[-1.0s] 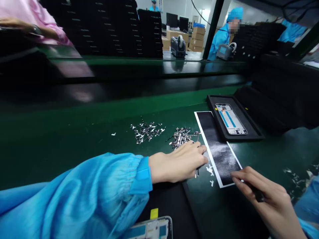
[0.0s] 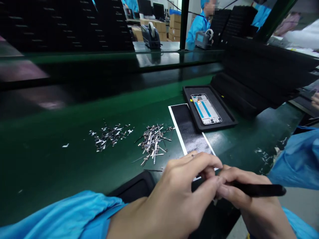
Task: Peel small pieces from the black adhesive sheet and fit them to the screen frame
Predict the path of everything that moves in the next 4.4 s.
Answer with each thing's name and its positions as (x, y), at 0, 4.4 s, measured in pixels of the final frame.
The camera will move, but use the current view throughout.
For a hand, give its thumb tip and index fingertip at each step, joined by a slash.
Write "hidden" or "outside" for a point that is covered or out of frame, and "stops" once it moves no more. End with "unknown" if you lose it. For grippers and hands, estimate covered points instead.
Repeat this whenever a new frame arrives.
black tweezers: (252, 190) (245, 174)
left hand: (220, 178)/(226, 181) (201, 195)/(205, 188)
right hand: (214, 187)/(213, 194) (229, 177)/(229, 176)

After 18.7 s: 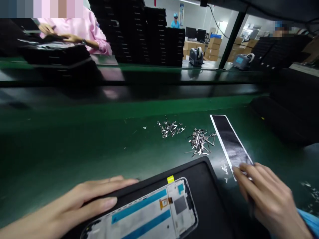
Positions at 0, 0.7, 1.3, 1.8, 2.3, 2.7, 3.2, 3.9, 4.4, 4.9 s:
black tweezers: (250, 196) (216, 171) (239, 174) (246, 166) (235, 163) (234, 165) (256, 181) (291, 206) (286, 203) (283, 198)
black foam tray: hidden (171, 196) (183, 183) stops
phone screen frame with blue strips: hidden (152, 202) (160, 191) (160, 191) (160, 191) (160, 191) hidden hidden hidden hidden
thin flex cable strip: hidden hidden (215, 159) (222, 172) hidden hidden hidden hidden hidden (234, 186)
right hand: (246, 181)/(231, 174) (214, 166)/(207, 173) (233, 173)/(220, 168) (230, 179)/(222, 174) (230, 180)/(221, 176) (231, 182)/(221, 177) unknown

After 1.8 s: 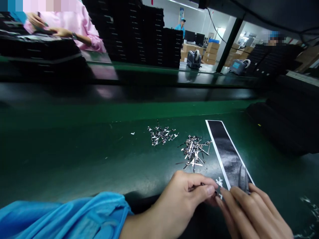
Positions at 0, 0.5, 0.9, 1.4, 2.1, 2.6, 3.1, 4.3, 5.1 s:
black tweezers: (244, 186) (232, 181) (231, 182) (255, 202) (294, 233) (289, 229) (285, 222) (278, 217) (282, 218)
thin flex cable strip: (217, 193) hidden hidden hidden hidden hidden (230, 204) (231, 206) (232, 207)
left hand: (220, 189)/(226, 201) (217, 227)/(218, 184) (210, 234)/(217, 189) (212, 193)/(225, 193) (221, 203)/(230, 202) (216, 219)/(231, 210) (232, 231)/(234, 213) (235, 230)/(225, 217) (236, 228)/(226, 220)

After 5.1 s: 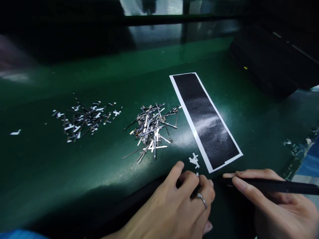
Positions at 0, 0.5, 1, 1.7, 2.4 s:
black tweezers: (272, 186) (275, 189) (295, 227) (254, 205) hidden
thin flex cable strip: (212, 181) hidden hidden (216, 194) hidden
left hand: (214, 213)/(206, 195) (215, 214)/(210, 186) (193, 191)/(187, 198) (207, 195)/(216, 209) unknown
right hand: (234, 183)/(236, 178) (234, 181)/(239, 178) (248, 198)/(241, 195) (218, 206)/(230, 219) unknown

